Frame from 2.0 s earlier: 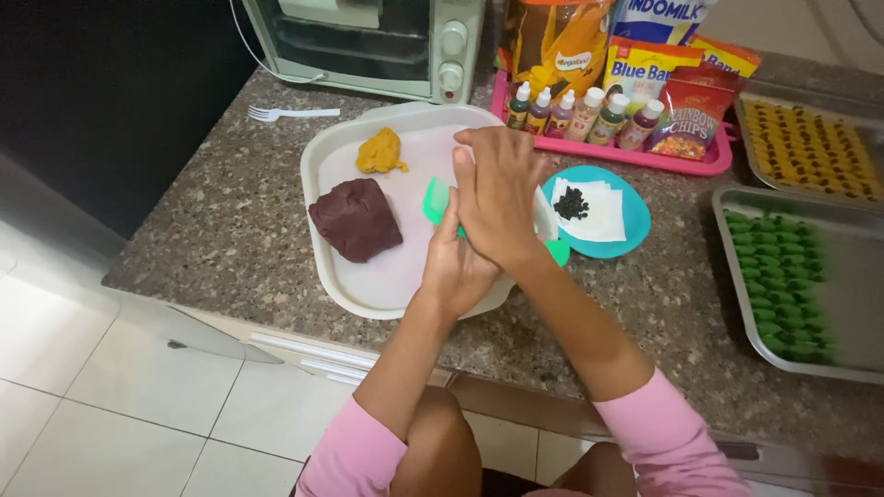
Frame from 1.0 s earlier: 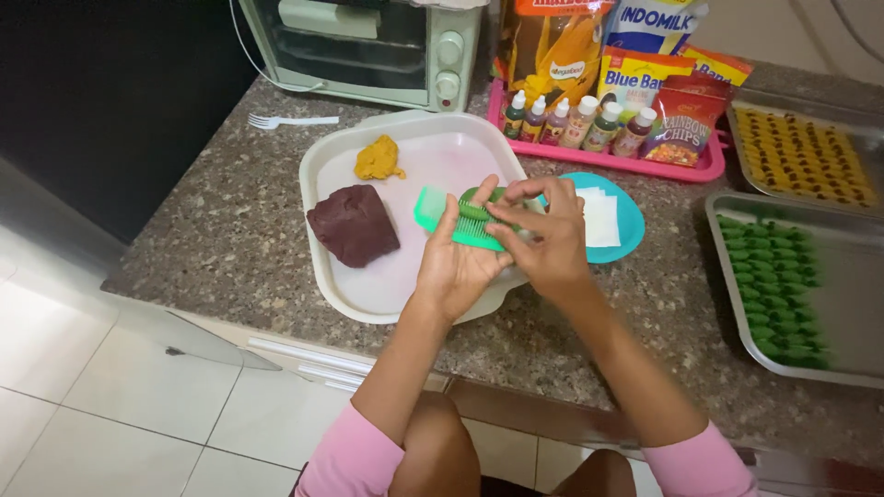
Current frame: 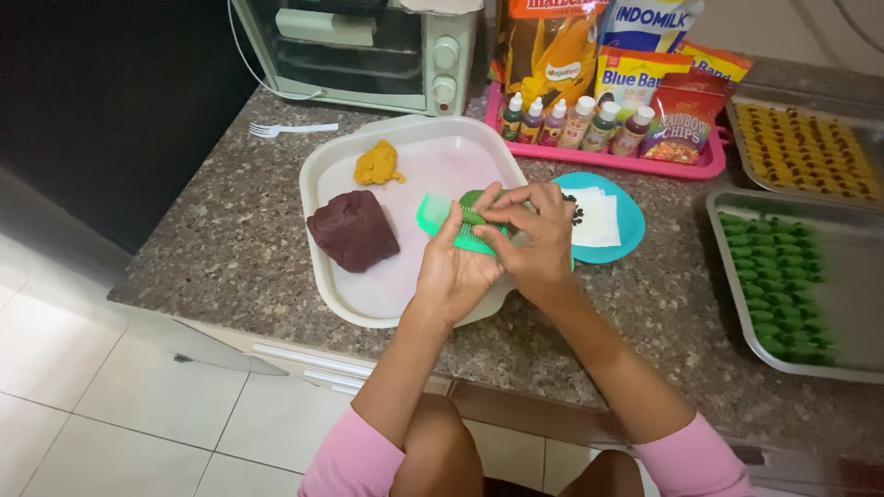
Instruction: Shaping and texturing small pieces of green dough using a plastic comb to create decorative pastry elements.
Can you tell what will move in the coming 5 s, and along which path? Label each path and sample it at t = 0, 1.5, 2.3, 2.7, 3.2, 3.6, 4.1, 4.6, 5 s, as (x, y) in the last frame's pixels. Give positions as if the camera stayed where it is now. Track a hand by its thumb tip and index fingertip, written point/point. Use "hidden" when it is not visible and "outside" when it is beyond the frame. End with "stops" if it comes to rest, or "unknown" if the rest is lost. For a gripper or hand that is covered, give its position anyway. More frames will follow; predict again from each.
green plastic comb: (488, 239) (501, 251) stops
small green dough piece: (477, 217) (487, 227) (494, 228) stops
left hand: (454, 201)/(494, 188) (472, 208)/(516, 202) (481, 209)/(518, 211) (484, 207)/(520, 215) (480, 212)/(520, 209) (481, 214)/(520, 210) (482, 214)/(521, 211) (484, 212)/(523, 208) (481, 221)/(512, 228)
right hand: (473, 226)/(481, 214) (587, 223)/(586, 225) (500, 224)/(505, 216) (499, 229)/(499, 225) (595, 197)/(593, 193) (587, 220)/(586, 215) (591, 213)/(595, 215) (514, 224)/(521, 222) (491, 236)/(499, 237)

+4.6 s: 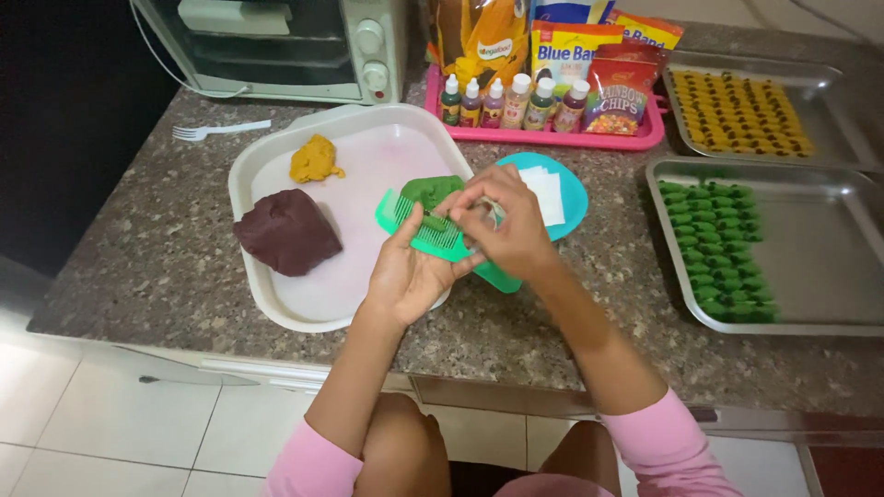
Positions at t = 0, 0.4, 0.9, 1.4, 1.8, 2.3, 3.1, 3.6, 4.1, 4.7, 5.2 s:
green plastic comb: (446, 243) (442, 242) (444, 245) (442, 244) (444, 242) (442, 240) (440, 239) (442, 237) (430, 230) (391, 210) (386, 207)
small green dough piece: (435, 222) (436, 223) (442, 223) (436, 219) (451, 213) (717, 212) (768, 246) (763, 246) hidden hidden hidden
left hand: (419, 202)/(462, 194) (420, 211)/(453, 215) (421, 202)/(463, 208) (408, 194)/(465, 196) (402, 197)/(453, 192) (398, 193)/(459, 188) (396, 196)/(455, 186) (397, 195)/(457, 186) (377, 196)/(434, 173) (331, 199)/(362, 157) (328, 197)/(356, 156)
right hand: (448, 212)/(454, 210) (427, 227)/(435, 226) (429, 222)/(434, 214) (431, 232)/(434, 209) (446, 222)/(449, 209) (709, 210)/(715, 196) (778, 252)/(772, 238) (775, 254)/(772, 243) (752, 203)/(760, 195) (460, 247)/(463, 245) (449, 238)/(447, 242)

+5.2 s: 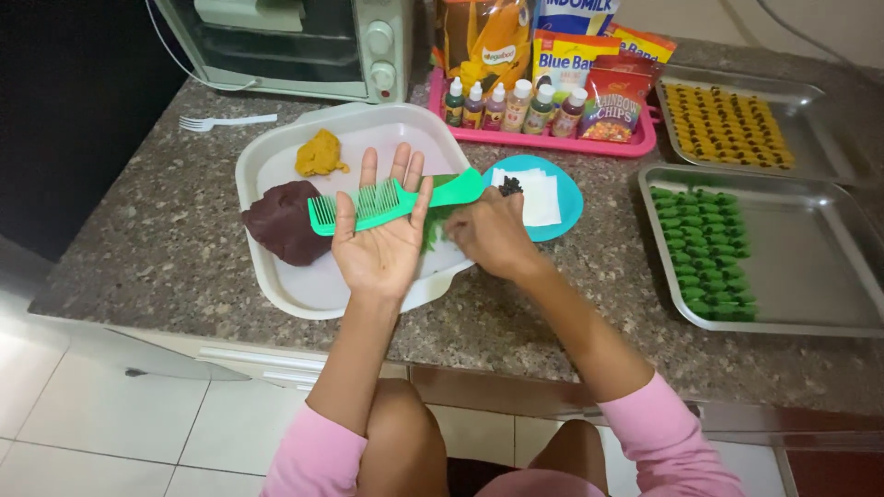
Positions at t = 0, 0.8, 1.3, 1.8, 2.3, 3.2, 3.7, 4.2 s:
small green dough piece: hidden hidden hidden hidden hidden (421, 228) (404, 234) (389, 240)
left hand: (342, 190)/(369, 152) (342, 190)/(371, 151) (340, 191)/(369, 153) (341, 191)/(371, 154) (340, 192)/(370, 155) (356, 190)/(385, 159) (382, 191)/(393, 168) (360, 185)/(378, 156)
right hand: (453, 235)/(451, 239) (460, 222)/(450, 221) (453, 240)/(448, 228) (448, 223)/(443, 203) (444, 234)/(441, 227) (424, 233)/(422, 221) (411, 274)/(391, 258) (481, 244)/(469, 228)

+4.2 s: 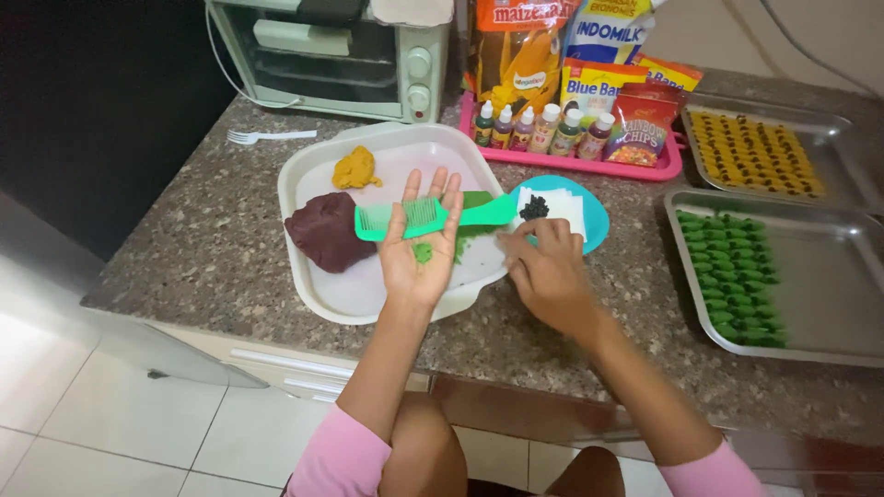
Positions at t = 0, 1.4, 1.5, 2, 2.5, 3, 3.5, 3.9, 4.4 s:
green plastic comb: (437, 217) (434, 217) (436, 219) (446, 220) (452, 222) (456, 225) (470, 240) (457, 233) (461, 236)
small green dough piece: (423, 253) (422, 250) (424, 251) (432, 255) (432, 258) (439, 263) stops
left hand: (399, 200)/(416, 173) (398, 200)/(420, 174) (402, 201)/(424, 178) (415, 198)/(439, 177) (414, 196)/(456, 176) (418, 198)/(458, 179) (416, 200)/(464, 188) (407, 208)/(443, 187) (398, 196)/(464, 191)
right hand: (511, 260)/(499, 244) (501, 253)/(479, 236) (474, 251)/(450, 228) (460, 255)/(432, 247) (434, 258)/(435, 253) (444, 254)/(436, 244) (385, 207)/(441, 160) (409, 209)/(417, 145) (421, 198)/(409, 144)

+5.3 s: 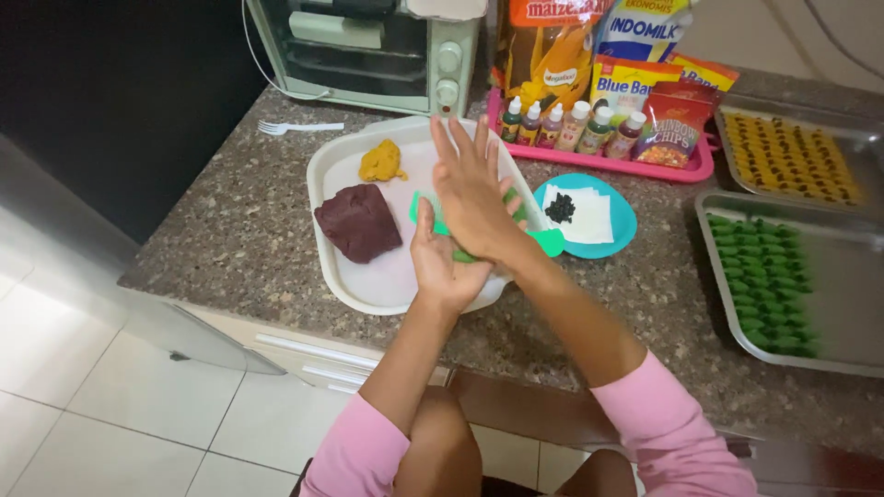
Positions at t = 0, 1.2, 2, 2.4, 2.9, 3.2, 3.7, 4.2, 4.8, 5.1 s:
green plastic comb: (485, 228) (489, 228) (487, 227) (487, 227) (493, 233) (491, 234) (490, 232) (493, 233) (506, 244) (508, 247)
small green dough piece: (464, 254) hidden (469, 208) (466, 208) (470, 211) (473, 213) (477, 213) (477, 217) (487, 226) (494, 228)
left hand: (418, 190)/(478, 173) (430, 195)/(475, 166) (423, 199)/(470, 187) (419, 190)/(482, 169) (429, 190)/(489, 175) (445, 197)/(491, 183) (456, 199)/(488, 178) (457, 201)/(493, 184) (471, 205)/(509, 193) (479, 207)/(517, 199)
right hand: (440, 165)/(435, 120) (441, 161)/(447, 127) (461, 222)/(471, 162) (464, 217)/(456, 186) (445, 163)/(451, 119) (464, 141)/(475, 104) (482, 226)/(480, 208) (521, 196)/(515, 191) (590, 210)/(584, 204) (591, 216)/(579, 212)

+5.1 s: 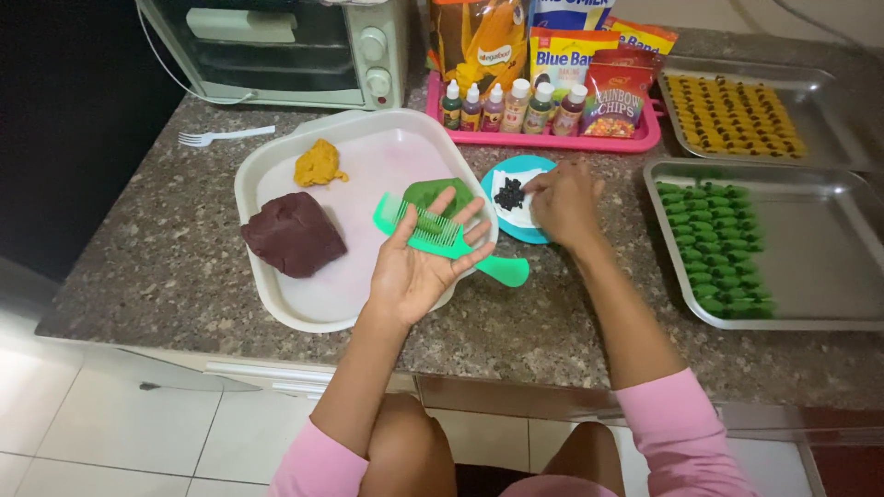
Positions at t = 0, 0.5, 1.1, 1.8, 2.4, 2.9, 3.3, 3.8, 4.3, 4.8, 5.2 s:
left hand: (412, 203)/(453, 190) (415, 203)/(455, 191) (412, 203)/(453, 191) (408, 202)/(448, 190) (408, 202)/(445, 195) (412, 203)/(446, 203) (410, 203)/(451, 195) (411, 204)/(450, 195) (412, 205)/(449, 198) (412, 205)/(444, 214) (413, 204)/(450, 210)
right hand: (540, 197)/(527, 194) (530, 201)/(512, 191) (554, 187)/(539, 187) (522, 207)/(524, 207) (434, 209)/(435, 203) (424, 225)/(421, 216) (508, 188)/(504, 180) (523, 207)/(526, 205) (427, 229)/(429, 221) (417, 229)/(423, 218) (419, 229)/(418, 213)

